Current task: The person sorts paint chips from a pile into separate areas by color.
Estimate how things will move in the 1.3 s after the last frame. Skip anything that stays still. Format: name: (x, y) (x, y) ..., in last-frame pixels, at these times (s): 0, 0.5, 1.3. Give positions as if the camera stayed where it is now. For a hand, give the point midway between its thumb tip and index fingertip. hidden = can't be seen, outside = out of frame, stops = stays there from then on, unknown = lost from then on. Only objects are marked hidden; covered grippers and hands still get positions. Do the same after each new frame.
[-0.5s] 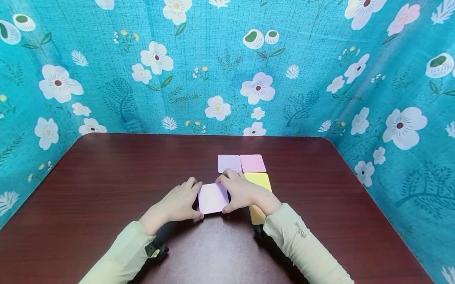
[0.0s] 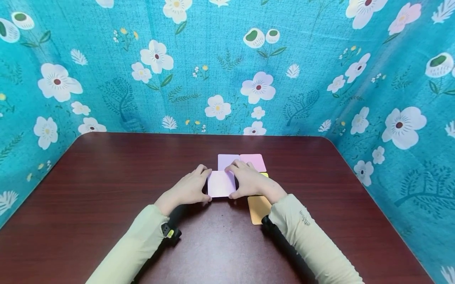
lilac paint chip: (221, 184) (225, 174) (230, 165)
left hand: (215, 184) (220, 174) (225, 164)
right hand: (231, 184) (235, 175) (239, 167)

